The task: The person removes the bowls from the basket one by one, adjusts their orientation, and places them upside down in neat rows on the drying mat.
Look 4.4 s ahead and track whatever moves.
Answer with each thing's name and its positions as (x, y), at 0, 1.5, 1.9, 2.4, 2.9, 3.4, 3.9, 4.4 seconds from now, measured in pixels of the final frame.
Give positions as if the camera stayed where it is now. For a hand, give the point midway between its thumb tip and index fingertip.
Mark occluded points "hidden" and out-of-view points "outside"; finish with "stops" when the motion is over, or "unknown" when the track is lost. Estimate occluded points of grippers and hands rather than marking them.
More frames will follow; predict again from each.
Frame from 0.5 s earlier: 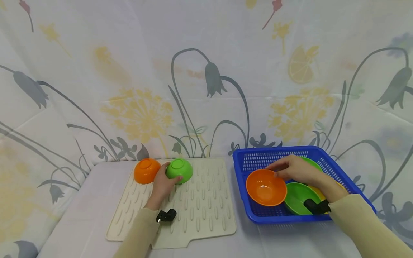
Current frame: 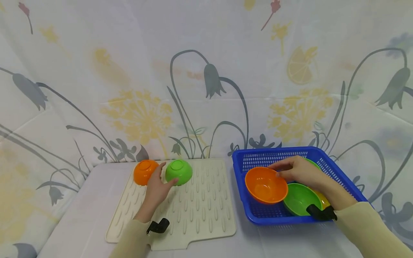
orange plastic bowl: (266, 186) (217, 194) (213, 196) (213, 195) (215, 194) (211, 194) (208, 196) (211, 199)
left hand: (174, 170) (208, 193) (205, 194) (204, 193) (206, 194) (204, 193) (204, 200) (208, 205)
right hand: (273, 172) (232, 183) (228, 185) (229, 186) (231, 186) (227, 186) (225, 184) (221, 189)

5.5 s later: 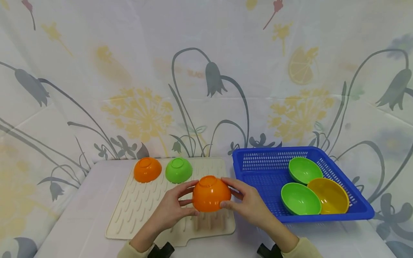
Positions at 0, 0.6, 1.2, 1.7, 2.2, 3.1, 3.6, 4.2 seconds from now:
orange plastic bowl: (211, 194) (210, 193) (202, 181) (203, 175) (205, 170) stops
left hand: (203, 194) (205, 190) (197, 179) (198, 173) (200, 168) (202, 168) stops
right hand: (221, 189) (219, 190) (212, 179) (215, 174) (217, 170) stops

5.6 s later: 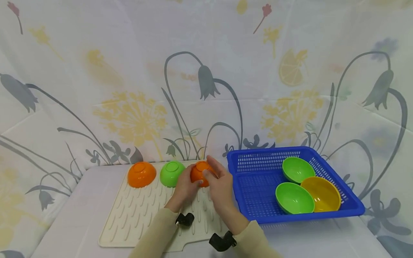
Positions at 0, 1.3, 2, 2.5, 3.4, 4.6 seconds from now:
green plastic bowl: (295, 199) (295, 199) (294, 198) (294, 198) (284, 197) (263, 182)
right hand: (209, 163) (268, 166) (281, 184) (279, 184) (282, 182) (269, 168)

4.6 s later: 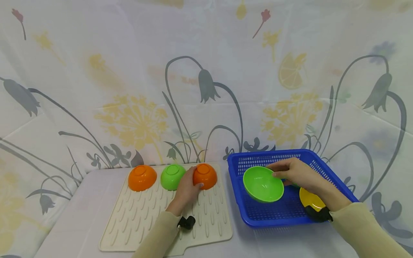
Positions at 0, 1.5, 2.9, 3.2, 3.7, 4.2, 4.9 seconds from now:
green plastic bowl: (263, 184) (222, 194) (207, 195) (208, 194) (207, 196) stops
left hand: (202, 175) (212, 194) (199, 192) (198, 193) (198, 195) (199, 197) (201, 200)
right hand: (270, 170) (234, 181) (223, 187) (223, 187) (222, 188) (220, 181) (219, 184)

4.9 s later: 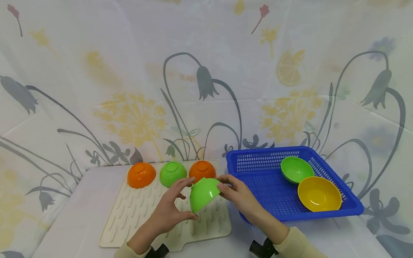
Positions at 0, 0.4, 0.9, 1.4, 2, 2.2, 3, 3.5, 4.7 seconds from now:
green plastic bowl: (205, 195) (206, 196) (205, 197) (200, 198) (191, 203) (184, 205) (154, 201) (141, 201) (133, 202)
left hand: (199, 197) (197, 195) (197, 198) (196, 196) (190, 200) (183, 202) (154, 201) (141, 200) (133, 203)
right hand: (217, 182) (219, 185) (217, 188) (212, 193) (203, 198) (196, 199) (169, 201) (154, 206) (148, 207)

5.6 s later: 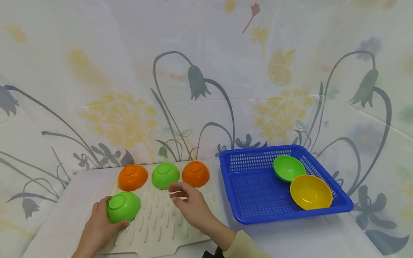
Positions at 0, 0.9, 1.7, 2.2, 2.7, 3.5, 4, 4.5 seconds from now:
yellow plastic bowl: (311, 193) (311, 193) (311, 193) (311, 192) (313, 191) (302, 179) (281, 179) (255, 187)
right hand: (172, 191) (266, 159) (300, 171) (310, 175) (315, 176) (309, 167) (289, 167) (264, 174)

